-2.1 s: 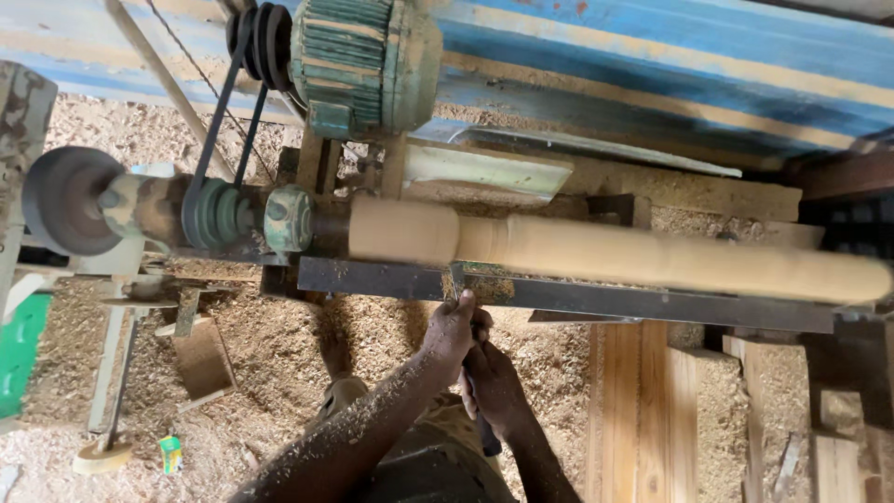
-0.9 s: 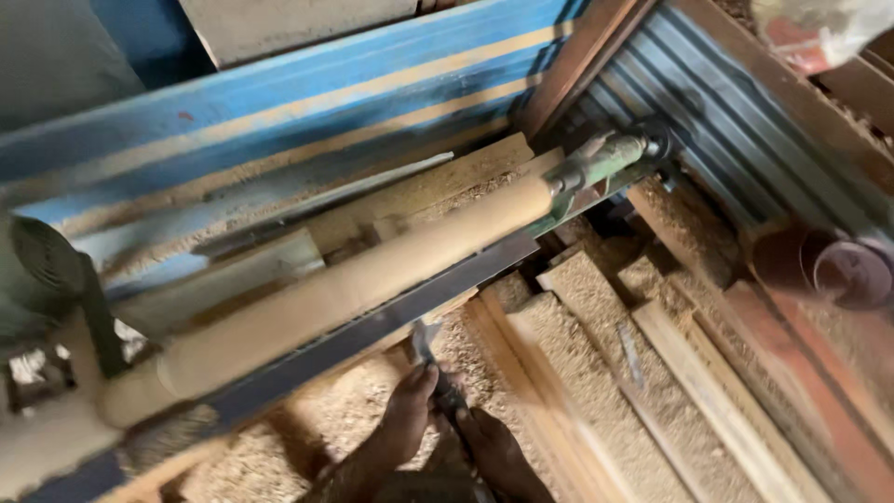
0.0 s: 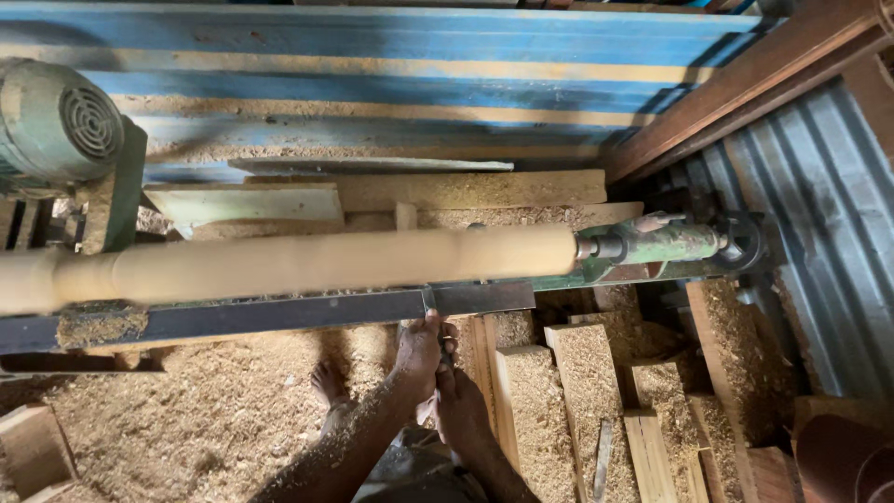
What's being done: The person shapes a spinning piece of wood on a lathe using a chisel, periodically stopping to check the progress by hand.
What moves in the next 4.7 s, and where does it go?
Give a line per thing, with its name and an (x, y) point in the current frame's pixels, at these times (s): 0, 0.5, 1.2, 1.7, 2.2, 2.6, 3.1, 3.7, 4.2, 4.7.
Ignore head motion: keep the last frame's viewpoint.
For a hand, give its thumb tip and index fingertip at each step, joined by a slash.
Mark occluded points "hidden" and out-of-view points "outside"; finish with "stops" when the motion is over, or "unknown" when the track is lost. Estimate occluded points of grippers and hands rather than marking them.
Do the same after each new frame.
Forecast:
metal chisel with dark handle: (443, 363) (429, 361) (395, 363) (387, 364) (433, 374) (424, 369) (415, 365) (397, 364) (389, 363) (402, 369)
left hand: (431, 312)/(449, 331) (416, 315)/(433, 339) (382, 314)/(401, 335) (364, 313)/(389, 331) (432, 318)/(449, 337) (416, 313)/(435, 339) (403, 313)/(421, 338) (385, 310)/(402, 337) (375, 308)/(393, 332) (395, 318)/(411, 332)
right hand: (445, 360)/(432, 381) (430, 363)/(413, 387) (396, 361)/(391, 397) (388, 360)/(385, 394) (433, 368)/(416, 396) (424, 363)/(412, 397) (415, 361)/(400, 382) (397, 359)/(389, 396) (386, 356)/(382, 393) (405, 366)/(395, 399)

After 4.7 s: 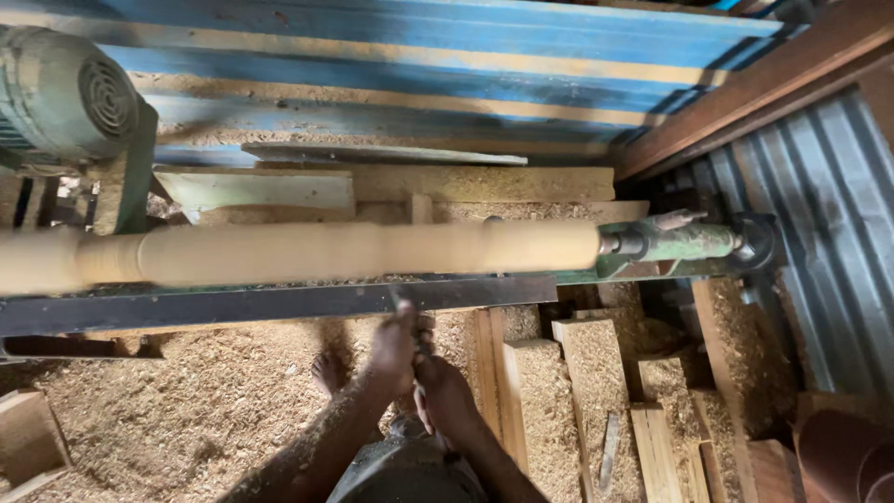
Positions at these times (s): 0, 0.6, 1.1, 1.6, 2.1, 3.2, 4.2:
metal chisel with dark handle: (419, 358) (449, 359) (443, 357) (432, 356) (420, 353) (411, 355) (445, 357)
left hand: (411, 307)/(427, 321) (448, 308)/(463, 326) (436, 309)/(454, 331) (424, 303)/(440, 329) (410, 304)/(427, 328) (400, 304)/(417, 325) (444, 310)/(457, 321)
right hand: (424, 355)/(413, 387) (452, 353)/(437, 362) (445, 352)/(432, 384) (431, 351)/(420, 378) (422, 348)/(409, 377) (411, 347)/(402, 385) (445, 351)/(429, 380)

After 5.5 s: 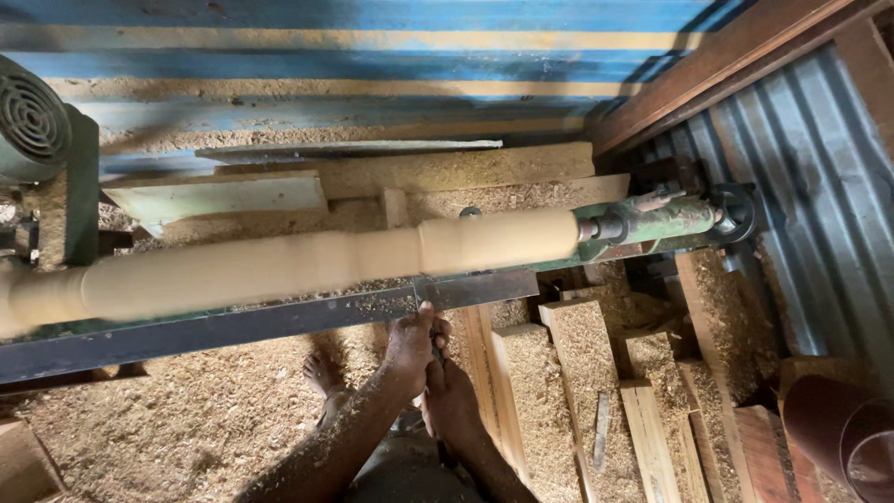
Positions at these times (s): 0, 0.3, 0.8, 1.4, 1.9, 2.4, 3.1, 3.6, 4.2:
metal chisel with dark handle: (436, 358) (430, 359) (416, 358) (406, 358) (399, 360) (428, 361) (432, 358) stops
left hand: (426, 306)/(443, 330) (419, 304)/(437, 332) (403, 306)/(422, 332) (392, 306)/(412, 330) (383, 307)/(403, 332) (430, 314)/(442, 319) (426, 306)/(442, 318) stops
right hand: (433, 354)/(422, 383) (428, 355)/(413, 381) (414, 354)/(403, 391) (401, 353)/(396, 392) (398, 358)/(393, 391) (426, 360)/(418, 355) (430, 353)/(428, 345) (430, 352)/(419, 365) (431, 352)/(416, 381)

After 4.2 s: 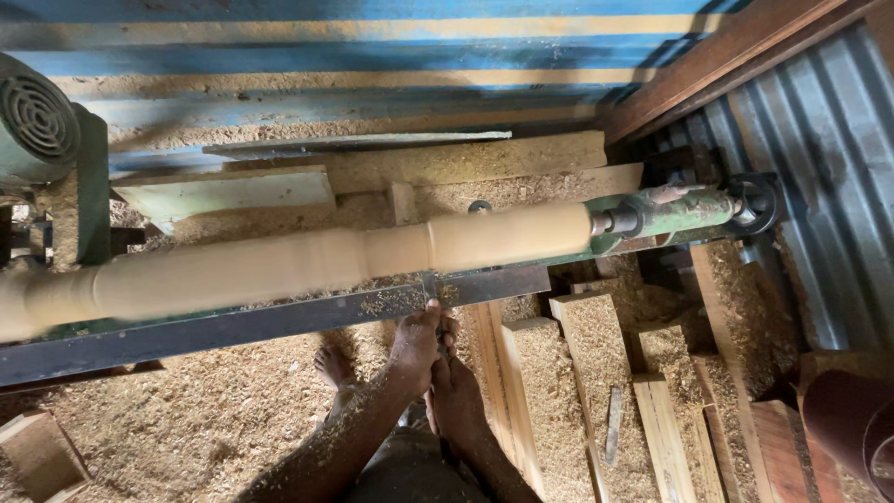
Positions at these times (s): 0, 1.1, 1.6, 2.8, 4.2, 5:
metal chisel with dark handle: (441, 354) (424, 357) (414, 358) (405, 358) (444, 352) (436, 353)
left hand: (433, 302)/(450, 324) (414, 307)/(433, 332) (404, 307)/(425, 335) (388, 309)/(411, 333) (439, 304)/(454, 319) (427, 307)/(445, 324)
right hand: (439, 351)/(424, 379) (421, 355)/(409, 378) (412, 356)/(399, 379) (401, 358)/(395, 390) (442, 353)/(426, 380) (431, 353)/(422, 364)

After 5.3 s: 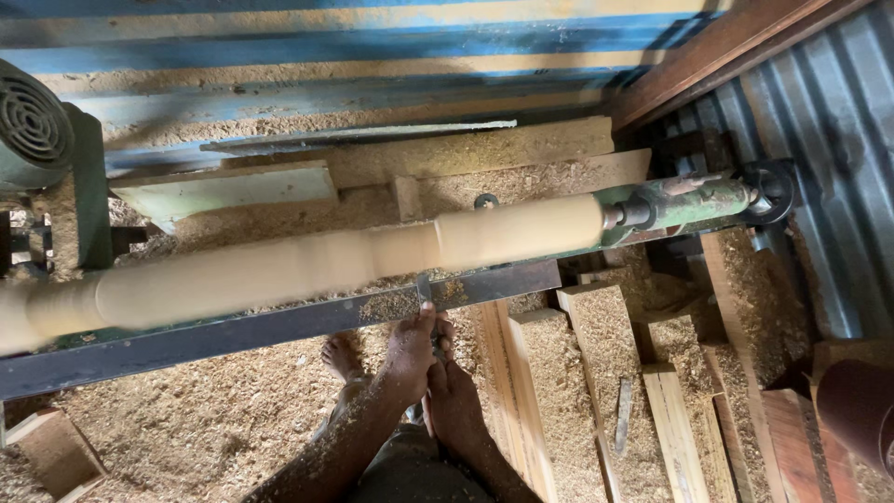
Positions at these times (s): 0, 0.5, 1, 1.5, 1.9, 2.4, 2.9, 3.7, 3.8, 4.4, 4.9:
metal chisel with dark handle: (437, 355) (427, 356) (421, 359) (416, 360) (425, 360) (444, 349) (466, 348) (455, 353) (454, 352) (433, 355) (418, 358)
left hand: (426, 308)/(446, 325) (415, 308)/(436, 329) (409, 310)/(430, 333) (400, 311)/(423, 328) (403, 312)/(430, 334) (419, 303)/(452, 324) (441, 300)/(477, 323) (449, 301)/(467, 318) (447, 301)/(465, 317) (422, 304)/(442, 319) (404, 307)/(428, 330)
right hand: (434, 356)/(423, 375) (425, 358)/(413, 386) (418, 358)/(408, 389) (412, 359)/(409, 391) (423, 359)/(423, 396) (445, 350)/(446, 381) (465, 348)/(462, 378) (452, 351)/(435, 377) (451, 350)/(436, 375) (429, 353)/(418, 383) (414, 358)/(407, 392)

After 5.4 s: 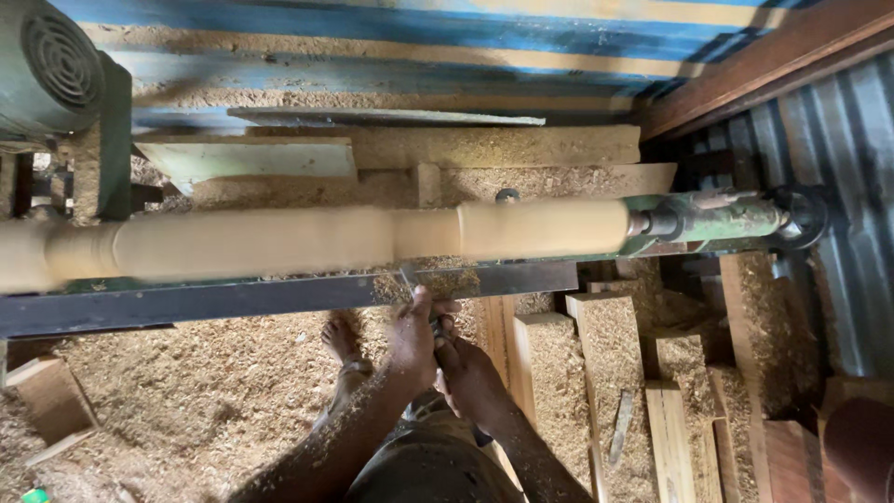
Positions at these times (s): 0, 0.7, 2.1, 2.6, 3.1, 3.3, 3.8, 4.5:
metal chisel with dark handle: (440, 340) (460, 344) hidden hidden (414, 352) (440, 369) (439, 340) (435, 341)
left hand: (418, 289)/(450, 308) (457, 290)/(483, 314) outside outside (28, 171)/(35, 151) (280, 296)/(299, 295) (435, 305)/(454, 320) (421, 305)/(444, 319)
right hand: (441, 337)/(434, 367) (461, 342)/(442, 356) unknown

